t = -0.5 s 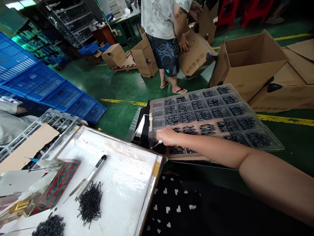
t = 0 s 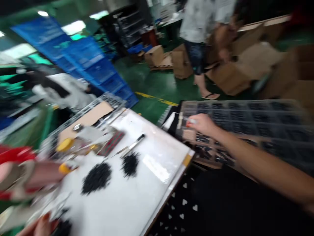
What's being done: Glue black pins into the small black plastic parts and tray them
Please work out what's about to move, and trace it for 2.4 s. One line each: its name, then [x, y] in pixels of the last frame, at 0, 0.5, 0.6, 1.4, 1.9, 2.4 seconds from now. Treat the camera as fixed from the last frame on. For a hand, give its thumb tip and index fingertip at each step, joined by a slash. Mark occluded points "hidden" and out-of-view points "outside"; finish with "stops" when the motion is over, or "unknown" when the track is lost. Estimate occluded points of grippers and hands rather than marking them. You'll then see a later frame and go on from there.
small white glue bottle: [192, 121] [109, 168] [83, 185] [115, 164] stops
small black plastic part: hidden hidden hidden [21, 231] [61, 219] [58, 224]
right hand: [189, 125]/[189, 126] [86, 197]/[104, 177] [63, 213]/[87, 191] [118, 172]/[119, 170] [120, 171]/[119, 174] [118, 173]/[118, 174]

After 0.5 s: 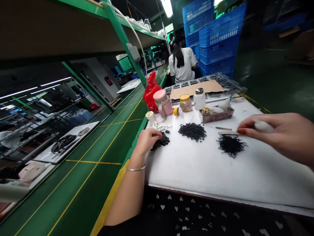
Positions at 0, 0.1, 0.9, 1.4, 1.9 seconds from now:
small white glue bottle: [262, 127] [228, 122] [218, 129] [217, 130] [221, 129]
small black plastic part: hidden hidden [174, 119] [185, 130] [185, 131]
left hand: [160, 135]/[162, 135] [160, 136]/[163, 134] [174, 119]/[177, 117] [184, 130]/[188, 125] [184, 131]/[187, 126]
right hand: [227, 131]/[231, 129] [210, 127]/[215, 128] [217, 135]/[217, 135] stops

